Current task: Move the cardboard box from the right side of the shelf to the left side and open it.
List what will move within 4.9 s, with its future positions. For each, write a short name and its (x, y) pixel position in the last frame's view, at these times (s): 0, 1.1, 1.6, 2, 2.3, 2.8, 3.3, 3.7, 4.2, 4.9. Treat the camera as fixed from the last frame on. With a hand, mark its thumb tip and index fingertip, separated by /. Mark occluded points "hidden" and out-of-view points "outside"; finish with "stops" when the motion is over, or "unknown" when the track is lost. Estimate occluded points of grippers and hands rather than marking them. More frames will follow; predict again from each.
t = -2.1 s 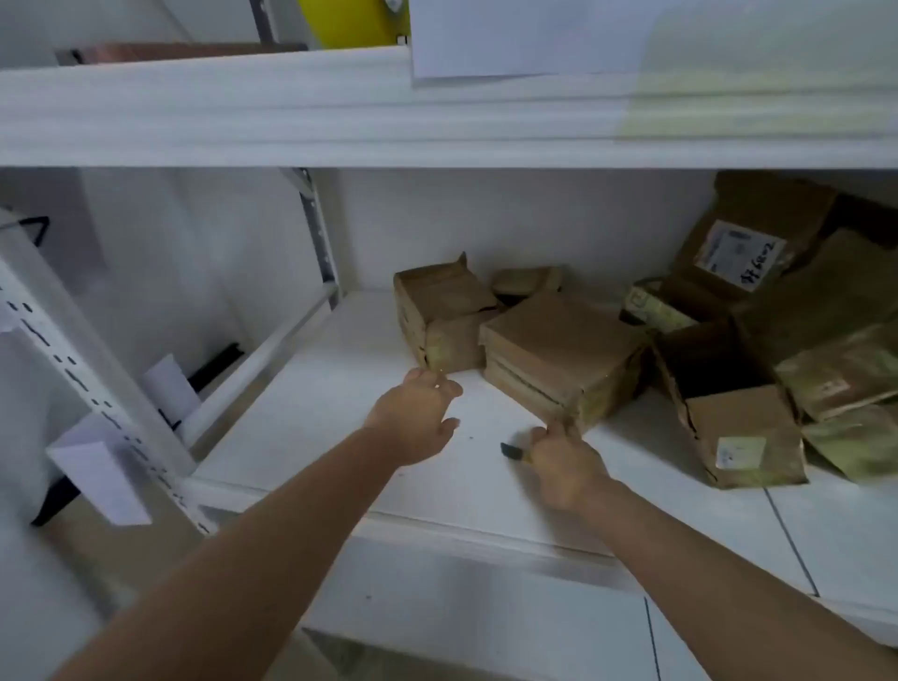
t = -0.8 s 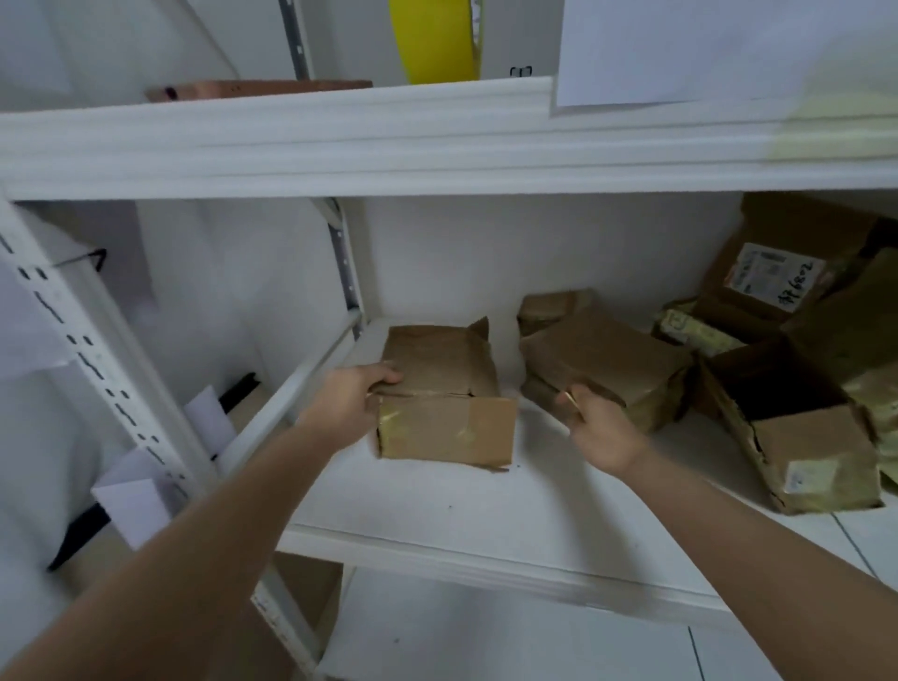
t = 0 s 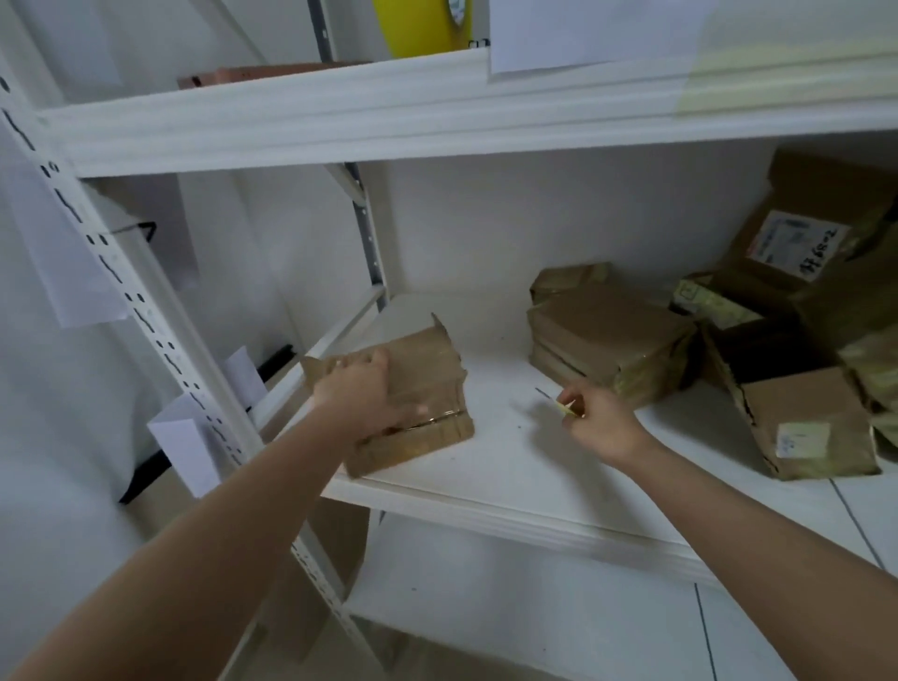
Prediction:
small brown cardboard box: (397, 396) (411, 379) (405, 383) (396, 387) (394, 385) (391, 391) (372, 392) (375, 392) (382, 389) (425, 382)
yellow utility knife: (564, 407) (499, 386) (485, 404) (465, 409) (455, 428) (444, 456) (460, 452) (459, 441) (460, 441) (532, 438)
left hand: (427, 405)/(385, 358) (434, 391)/(442, 359) (438, 400)/(435, 354) (412, 410)/(431, 374) (412, 404)/(433, 370) (412, 410)/(430, 377) (417, 394)/(417, 375) (419, 394)/(421, 372) (424, 391)/(429, 375) (372, 369)/(399, 330)
right hand: (568, 419)/(558, 405) (508, 407)/(495, 406) (492, 413)/(482, 419) (474, 427)/(461, 426) (465, 447)/(454, 449) (456, 475)/(441, 471) (457, 464)/(471, 454) (463, 458)/(467, 444) (478, 480)/(472, 455) (528, 446)/(533, 448)

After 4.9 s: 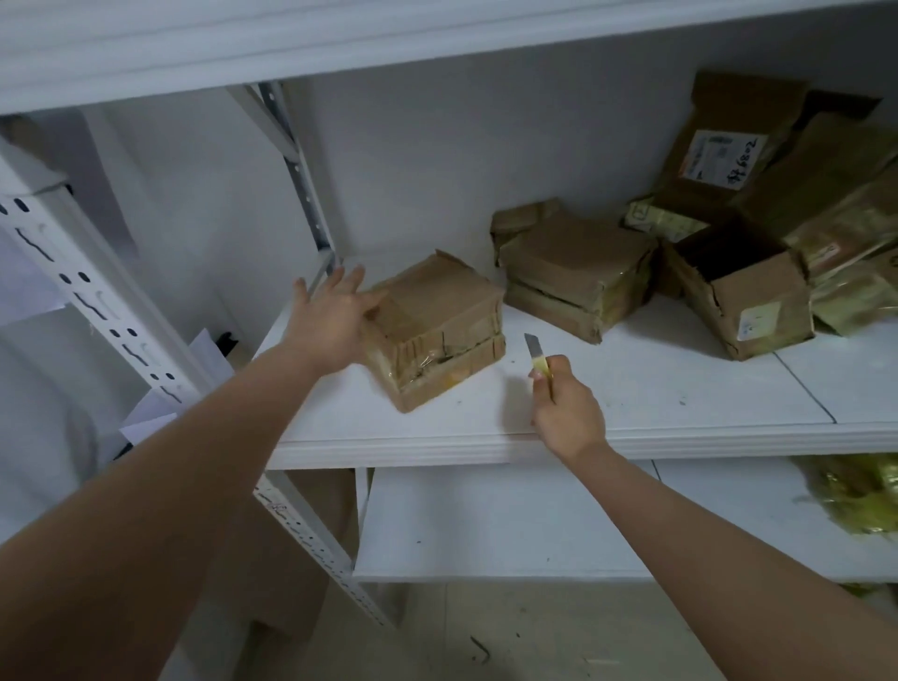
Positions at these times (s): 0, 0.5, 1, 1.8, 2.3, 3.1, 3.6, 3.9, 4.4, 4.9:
yellow utility knife: (540, 364) (531, 361) (493, 352) (515, 368) (497, 405) (472, 418) (457, 425) (475, 417) (475, 360) (480, 356)
left hand: (367, 327)/(387, 283) (373, 346)/(407, 316) (378, 347)/(406, 320) (409, 344)/(418, 318) (404, 348)/(399, 334) (418, 354)/(404, 326) (422, 345)/(410, 333) (428, 348)/(415, 327) (393, 393)/(396, 333) (406, 392)/(409, 329)
right hand: (539, 371)/(541, 373) (540, 363)/(535, 364) (501, 362)/(499, 355) (522, 382)/(524, 374) (497, 398)/(493, 383) (461, 389)/(443, 352) (473, 417)/(440, 392) (481, 414)/(455, 376) (478, 373)/(471, 316) (483, 362)/(480, 311)

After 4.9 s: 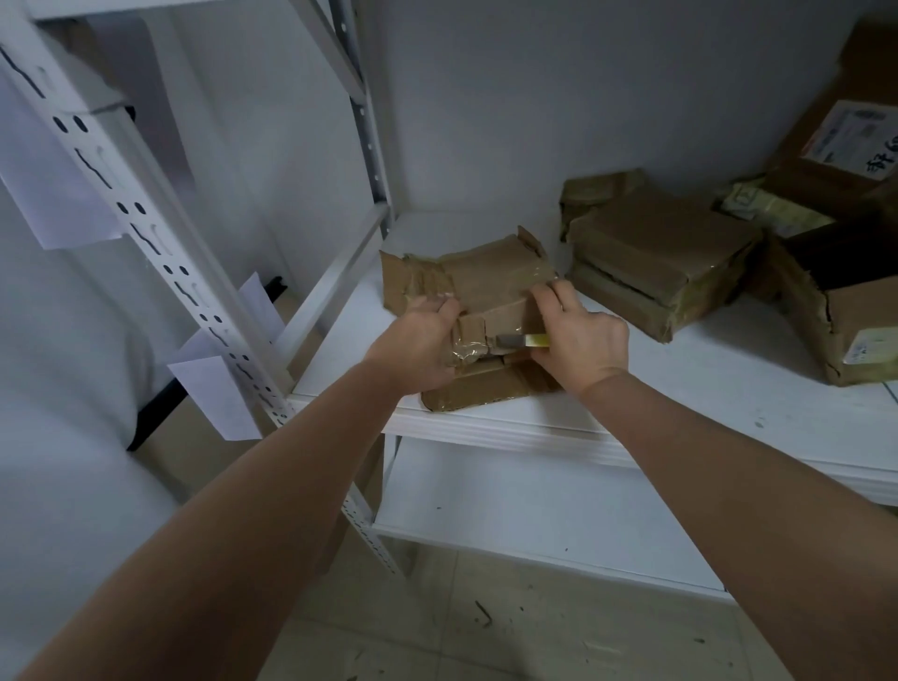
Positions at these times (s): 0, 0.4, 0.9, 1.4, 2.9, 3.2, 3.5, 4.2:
small brown cardboard box: (474, 316) (481, 319) (475, 325) (465, 318) (430, 344) (429, 346) (436, 350) (456, 357)
yellow utility knife: (533, 340) (543, 328) (551, 276) (531, 314) (490, 361) (491, 367) (500, 337) (514, 353)
left hand: (449, 367)/(460, 301) (466, 365)/(463, 298) (443, 284)/(426, 255) (476, 338)/(436, 288) (401, 346)/(369, 324) (406, 394)/(388, 337) (417, 423)/(402, 378) (467, 371)/(462, 336)
right hand: (535, 346)/(541, 290) (548, 328)/(544, 290) (536, 278)/(553, 245) (494, 315)/(538, 272) (480, 356)/(472, 353) (452, 380)/(477, 380) (500, 340)/(483, 327) (527, 364)/(509, 329)

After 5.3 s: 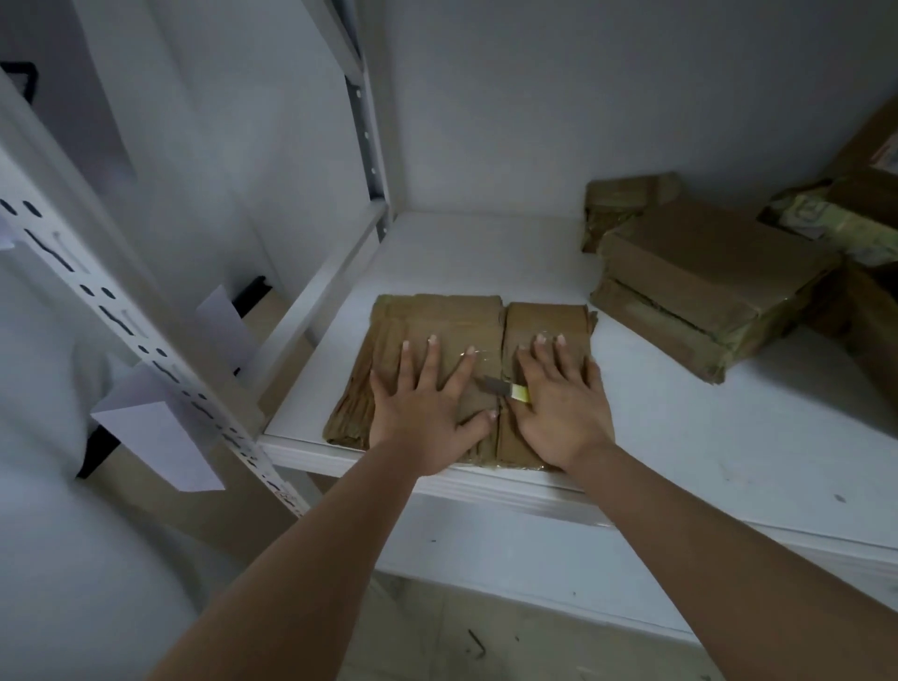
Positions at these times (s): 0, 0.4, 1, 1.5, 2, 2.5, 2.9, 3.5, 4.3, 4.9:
small brown cardboard box: (466, 375) (467, 373) (453, 352) stops
larger taped brown cardboard box: (713, 284) (713, 284) (713, 284) (726, 284) (715, 274) (684, 299) (717, 371) (747, 374) (850, 422) (806, 415)
yellow utility knife: (516, 392) (514, 388) (648, 336) (817, 307) (811, 301) (820, 303) (887, 379) outside outside outside
left hand: (492, 408)/(471, 343) (495, 404)/(469, 338) (522, 360)/(498, 284) (702, 316)/(684, 200) (737, 262)/(694, 188) (694, 200)/(666, 238) (761, 367)/(692, 350) (815, 424)/(799, 353) outside outside
right hand: (512, 387)/(522, 334) (508, 386)/(521, 337) (639, 331)/(636, 323) (809, 304)/(812, 281) (804, 284)/(817, 270) (821, 284)/(811, 277) (873, 391)/outside outside outside outside

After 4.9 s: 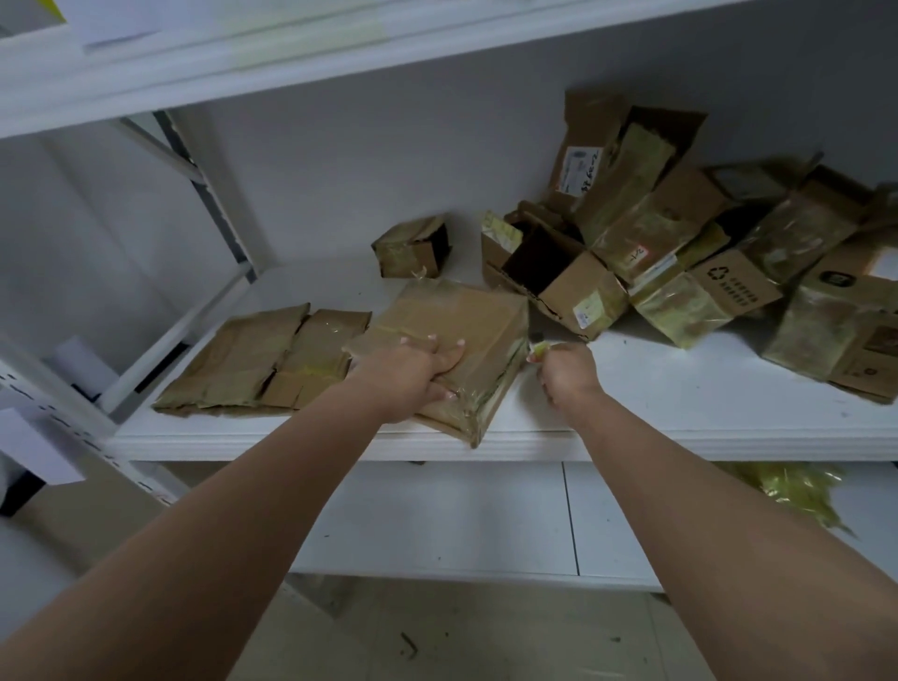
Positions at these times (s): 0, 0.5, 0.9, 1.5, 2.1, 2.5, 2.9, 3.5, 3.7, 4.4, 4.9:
larger taped brown cardboard box: (446, 357) (447, 357) (446, 357) (440, 361) (440, 363) (452, 373) (461, 380) (460, 379) (460, 378) (455, 375) (453, 378)
yellow utility knife: (537, 351) (517, 372) (495, 421) (501, 453) (545, 433) (573, 420) (579, 406) (577, 433) (569, 428) (490, 446) (478, 455)
left hand: (451, 388)/(465, 337) (457, 384)/(467, 336) (457, 386)/(466, 336) (459, 389)/(465, 337) (474, 419)/(467, 338) (438, 411)/(449, 362) (400, 419)/(459, 363) (444, 416)/(455, 355) (449, 410)/(453, 348) (444, 405)/(453, 349) (437, 407)/(449, 349)
right hand: (539, 364)/(528, 363) (524, 391)/(510, 387) (505, 438)/(493, 444) (499, 454)/(511, 446) (509, 490)/(501, 457) (572, 427)/(580, 425) (576, 404)/(580, 410) (586, 421)/(579, 420) (553, 424)/(573, 419) (499, 451)/(476, 416) (492, 452)/(471, 429)

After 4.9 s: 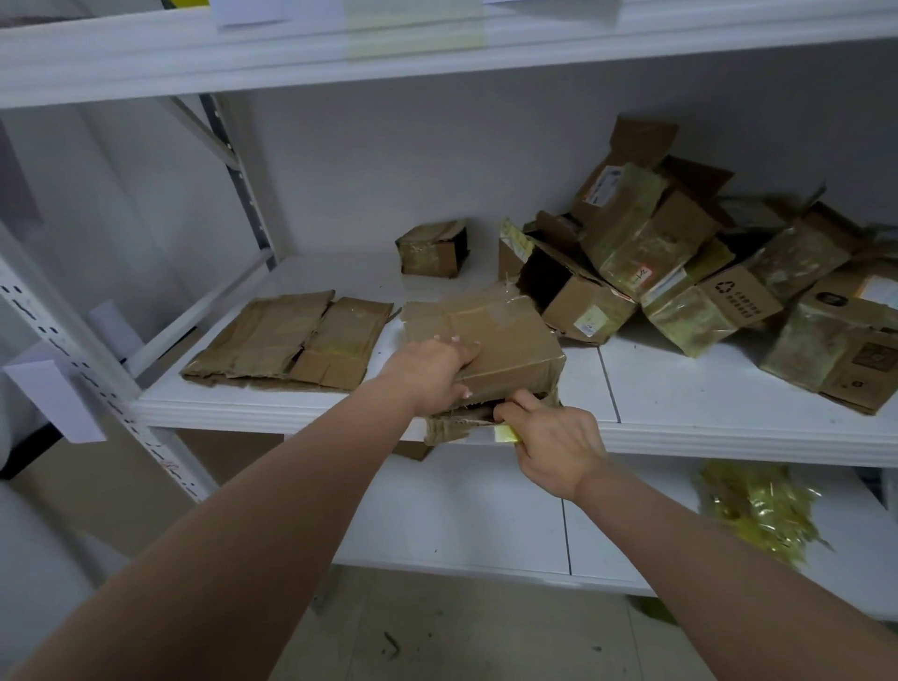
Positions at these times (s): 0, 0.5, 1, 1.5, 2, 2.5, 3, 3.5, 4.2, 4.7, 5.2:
larger taped brown cardboard box: (484, 361) (483, 357) (490, 353) (499, 349) (496, 350) (495, 349) (497, 355) (500, 355) (489, 357) (487, 363) (500, 363)
yellow utility knife: (502, 434) (530, 416) (536, 417) (606, 395) (591, 395) (616, 406) (539, 428) (475, 449) (520, 391) (527, 384) (580, 309)
left hand: (468, 386)/(480, 335) (451, 400)/(473, 334) (494, 384)/(478, 328) (540, 393)/(475, 330) (546, 404)/(476, 330) (543, 406)/(478, 332) (460, 393)/(472, 335) (469, 390)/(476, 336) (453, 412)/(463, 340) (458, 416)/(471, 336) (460, 325)/(448, 315)
right hand: (517, 431)/(496, 411) (546, 414)/(525, 389) (545, 416)/(533, 397) (593, 403)/(609, 391) (594, 392)/(592, 388) (634, 408)/(620, 397) (549, 434)/(532, 419) (478, 446)/(458, 430) (528, 426)/(532, 372) (540, 402)/(532, 352) (550, 312)/(575, 288)

